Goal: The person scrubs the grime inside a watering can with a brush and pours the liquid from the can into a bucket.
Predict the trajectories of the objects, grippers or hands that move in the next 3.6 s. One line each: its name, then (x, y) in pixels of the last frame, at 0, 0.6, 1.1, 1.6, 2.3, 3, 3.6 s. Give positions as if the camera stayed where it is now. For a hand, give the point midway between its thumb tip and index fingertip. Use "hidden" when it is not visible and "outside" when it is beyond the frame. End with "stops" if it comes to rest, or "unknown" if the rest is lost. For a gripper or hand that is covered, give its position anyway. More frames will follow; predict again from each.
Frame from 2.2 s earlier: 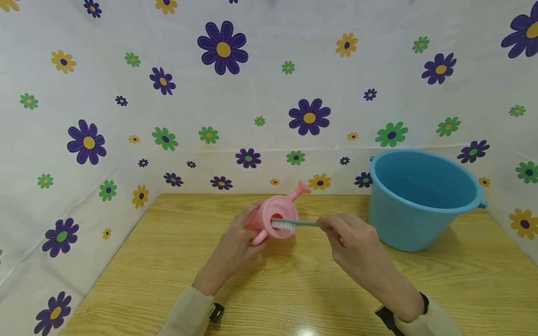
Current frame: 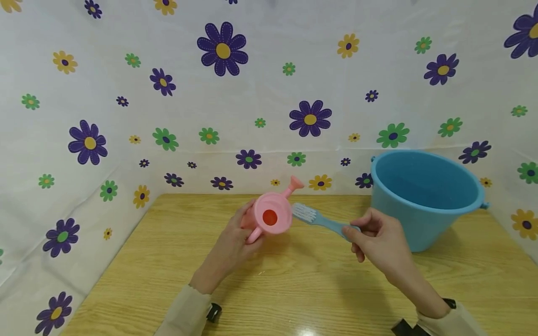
blue scrub brush: (324, 222) (332, 225) (333, 233) (332, 239) (322, 253) (314, 256) (315, 256)
right hand: (333, 225) (338, 227) (335, 231) (333, 239) (322, 264) (310, 267) (330, 225)

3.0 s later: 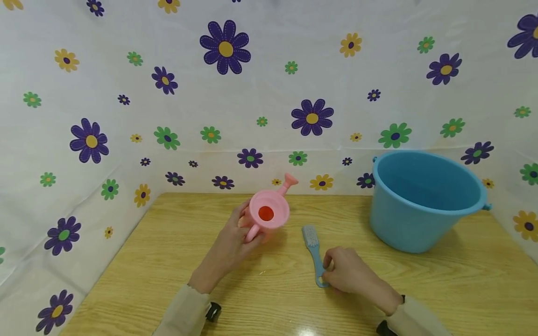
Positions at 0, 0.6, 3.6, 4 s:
pink watering can: (266, 213) (268, 214) (282, 208) (298, 198)
blue plastic bucket: (425, 201) (425, 201) hidden (414, 208)
left hand: (255, 233) (255, 229) (272, 223) (287, 216)
right hand: (311, 266) (332, 224) unknown

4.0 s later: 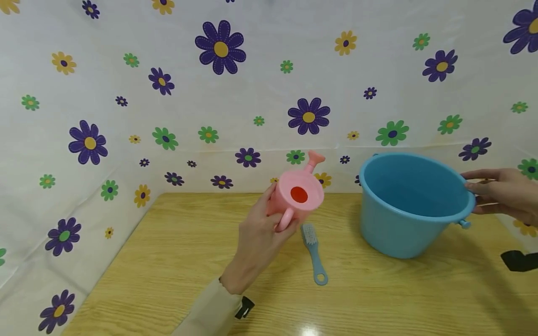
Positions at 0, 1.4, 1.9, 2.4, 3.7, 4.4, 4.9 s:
pink watering can: (295, 197) (362, 154) (365, 157) (367, 157) (373, 159) (384, 163) (393, 162)
left hand: (284, 215) (340, 172) (344, 174) (348, 175) (358, 190) (362, 191) (363, 185)

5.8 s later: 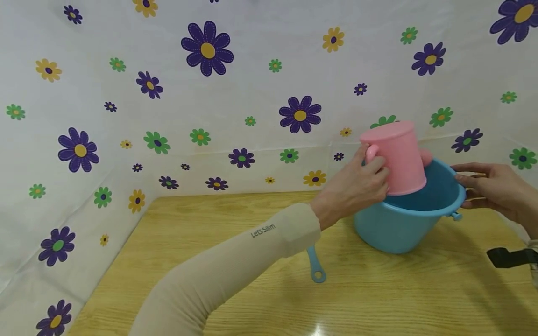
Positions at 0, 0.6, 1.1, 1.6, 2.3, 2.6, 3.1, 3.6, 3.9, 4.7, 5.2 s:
pink watering can: (395, 159) (400, 156) (398, 155) (404, 152) (386, 157) (382, 158) (381, 159) (364, 154) (356, 152) (337, 181) (310, 202)
left hand: (361, 172) (363, 167) (362, 168) (368, 174) (359, 176) (359, 173) (362, 177) (344, 177) (338, 174) (316, 201) (290, 204)

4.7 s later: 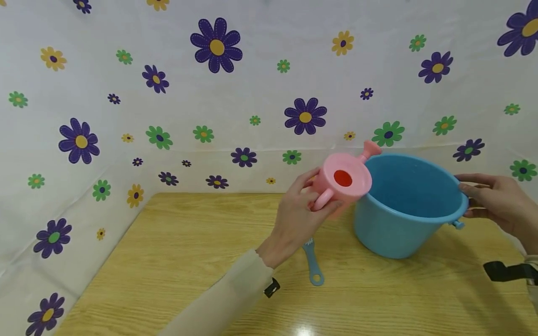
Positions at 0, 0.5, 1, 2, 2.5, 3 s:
pink watering can: (341, 184) (313, 204) (283, 219) (252, 224) (244, 220) hidden
left hand: (320, 203) (293, 206) (264, 216) (234, 217) (229, 217) unknown

